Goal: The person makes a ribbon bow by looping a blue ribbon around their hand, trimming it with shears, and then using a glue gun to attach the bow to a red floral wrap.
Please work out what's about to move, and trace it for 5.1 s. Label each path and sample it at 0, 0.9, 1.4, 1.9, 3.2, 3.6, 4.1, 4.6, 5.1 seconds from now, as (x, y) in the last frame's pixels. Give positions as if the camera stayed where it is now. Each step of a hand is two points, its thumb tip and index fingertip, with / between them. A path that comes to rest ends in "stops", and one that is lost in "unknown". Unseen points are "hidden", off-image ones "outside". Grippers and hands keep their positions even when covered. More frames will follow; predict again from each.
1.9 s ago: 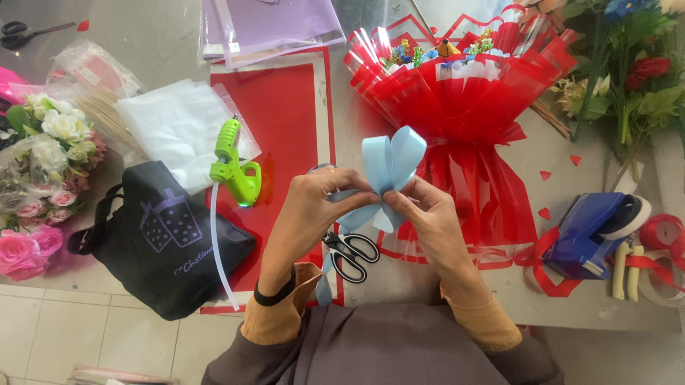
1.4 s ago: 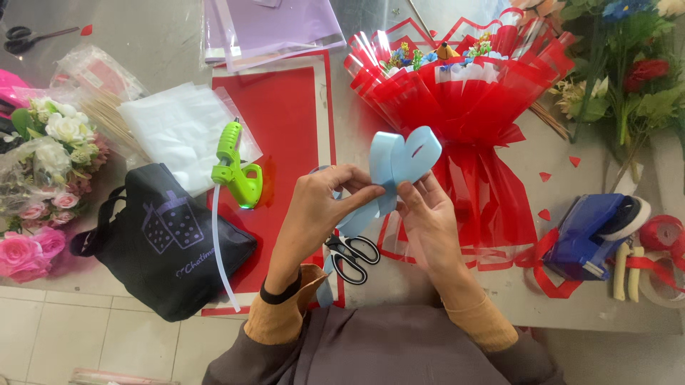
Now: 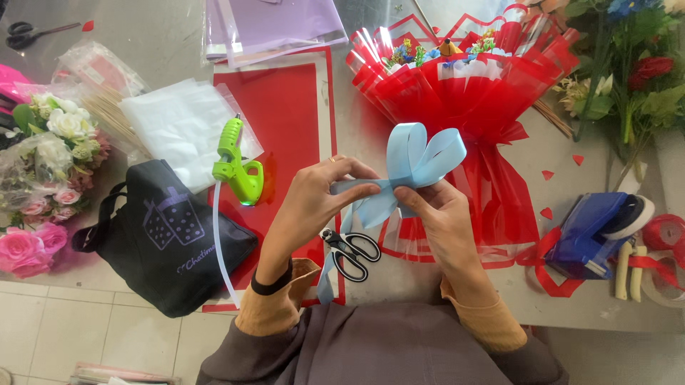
light blue ribbon bow: (405, 178) (404, 183) (414, 183) (399, 180) (395, 186) (392, 188) (401, 177) (391, 189) (385, 191)
left hand: (379, 191)/(379, 179) (393, 196)/(389, 190) (395, 183)/(389, 180) (396, 189)/(390, 183) (391, 197)/(381, 190) (387, 197)/(379, 188) (393, 189)/(383, 180) (387, 202)/(378, 197) (384, 208)/(371, 200)
right hand: (398, 190)/(403, 170) (391, 199)/(399, 171) (400, 186)/(406, 166) (402, 188)/(403, 172) (391, 197)/(391, 182) (384, 199)/(385, 183) (390, 183)/(392, 177) (385, 204)/(386, 190) (384, 207)/(384, 187)

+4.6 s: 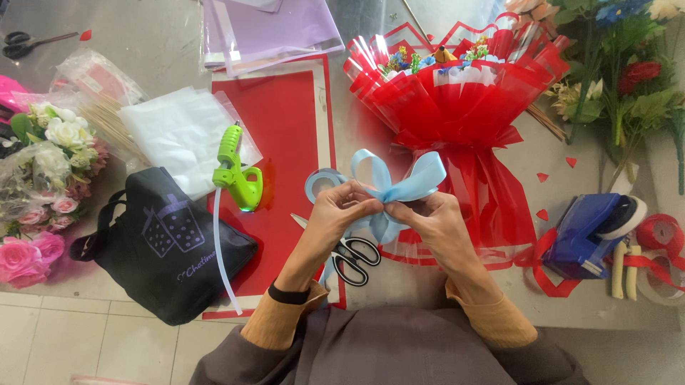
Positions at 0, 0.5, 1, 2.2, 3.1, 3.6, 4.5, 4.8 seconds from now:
light blue ribbon bow: (391, 194) (384, 195) (386, 192) (353, 168) (361, 184) (362, 201) (337, 234) (332, 252)
left hand: (387, 206)/(378, 202) (384, 213)/(371, 205) (388, 203)/(388, 195) (368, 166)/(366, 170) (373, 197)/(367, 197) (372, 217)/(368, 210) (349, 236)/(350, 232) (352, 255)/(355, 248)
right hand: (385, 209)/(385, 195) (384, 212)/(383, 192) (388, 203)/(385, 202) (357, 202)/(366, 204) (385, 171)/(390, 169) (358, 197)/(368, 191) (351, 233)/(349, 225) (352, 236)/(359, 243)

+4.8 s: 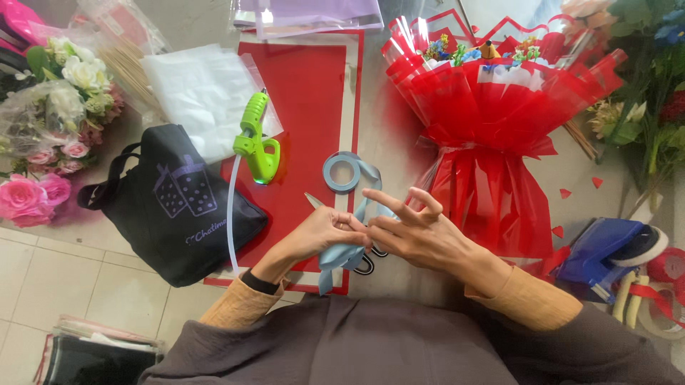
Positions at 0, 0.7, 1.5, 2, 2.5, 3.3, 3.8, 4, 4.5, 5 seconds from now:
light blue ribbon bow: (351, 237) (353, 282) (316, 197) (307, 139) (541, 126) (430, 106) (456, 209) (454, 235) (397, 147) (424, 143)
left hand: (371, 243)/(373, 237) (367, 263)/(368, 266) (309, 202)/(313, 206) (305, 150)/(306, 152) (503, 114)/(489, 118) (438, 121)/(427, 114) (457, 238)/(444, 228) (472, 264)/(458, 252) (409, 162)/(400, 158) (396, 159)/(392, 156)
right hand: (374, 224)/(380, 232) (366, 257)/(372, 260) (363, 183)/(382, 178) (504, 160)/(485, 140) (625, 197)/(624, 188) (438, 189)/(427, 182) (468, 196)/(472, 196) (449, 200)/(445, 191) (442, 252)/(436, 244) (549, 241)/(509, 243)

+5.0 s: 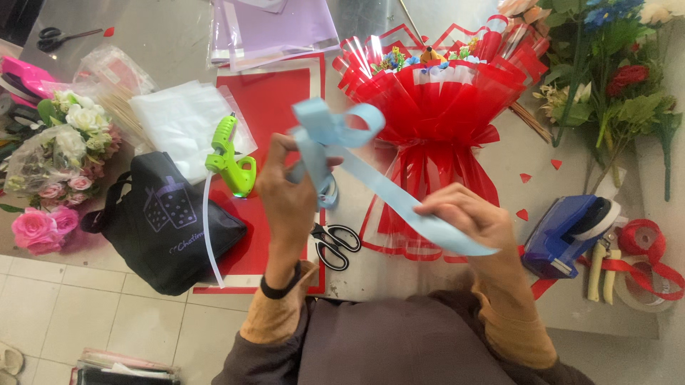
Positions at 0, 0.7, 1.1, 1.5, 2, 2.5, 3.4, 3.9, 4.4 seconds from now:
light blue ribbon bow: (331, 137) (359, 149) (341, 155) (358, 157) (349, 158) (356, 194) (369, 213) (294, 152) (294, 160)
left hand: (312, 153)/(308, 151) (348, 150)/(337, 154) (333, 156)/(331, 161) (359, 168)/(349, 167) (360, 178)/(355, 178) (363, 192)/(357, 189) (361, 214)/(358, 219) (282, 157)/(280, 156) (282, 164)/(277, 161)
right hand: (449, 210)/(422, 217) (376, 193)/(373, 197) (398, 203)/(393, 221) (364, 193)/(370, 175) (370, 166)/(367, 140) (377, 140)/(357, 129) (371, 6)/(392, 40) (333, 173)/(318, 186) (354, 180)/(352, 184)

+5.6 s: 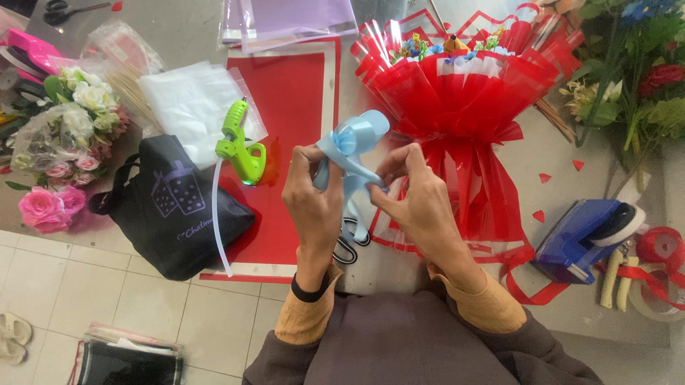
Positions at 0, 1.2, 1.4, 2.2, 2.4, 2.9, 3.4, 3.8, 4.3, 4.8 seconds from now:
light blue ribbon bow: (348, 150) (363, 163) (355, 164) (379, 170) (384, 182) (391, 179) (405, 176) (414, 175) (408, 184) (410, 205)
left hand: (337, 160)/(329, 159) (363, 167)/(362, 169) (352, 169)/(357, 171) (364, 178)/(370, 172) (361, 175)/(365, 182) (371, 180)/(375, 182) (395, 185)/(381, 189) (402, 186)/(395, 187) (398, 192)/(399, 196) (393, 207)/(390, 211)
right hand: (364, 186)/(373, 175) (374, 184)/(377, 178) (419, 175)/(424, 170) (396, 207)/(425, 171) (401, 216)/(406, 215) (401, 240)/(398, 196) (388, 187)/(406, 184) (401, 189)/(394, 182) (397, 203)/(389, 179) (443, 171)/(438, 159)

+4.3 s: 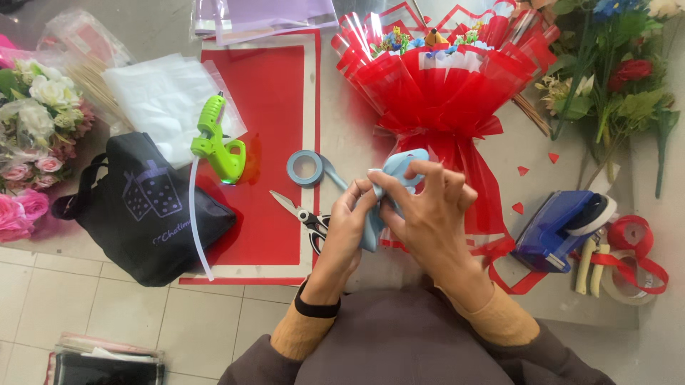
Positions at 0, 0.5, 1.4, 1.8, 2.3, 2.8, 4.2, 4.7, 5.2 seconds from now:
light blue ribbon bow: (393, 180) (396, 202) (357, 235) (347, 224) (347, 235) (341, 247) (347, 254) (351, 172) (345, 168)
left hand: (383, 188)/(384, 192) (379, 203)/(376, 208) (358, 215)/(359, 216) (348, 215)/(353, 214) (338, 220)/(347, 215) (340, 228)/(354, 226) (355, 238)/(359, 246) (344, 176)/(343, 162) (335, 173)/(342, 168)
right hand: (383, 200)/(374, 175) (430, 167)/(424, 155) (364, 210)/(371, 210) (360, 201)/(356, 192) (356, 215)/(355, 206) (353, 232)/(354, 225) (357, 210)/(363, 237) (361, 206)/(374, 193) (401, 185)/(387, 181)

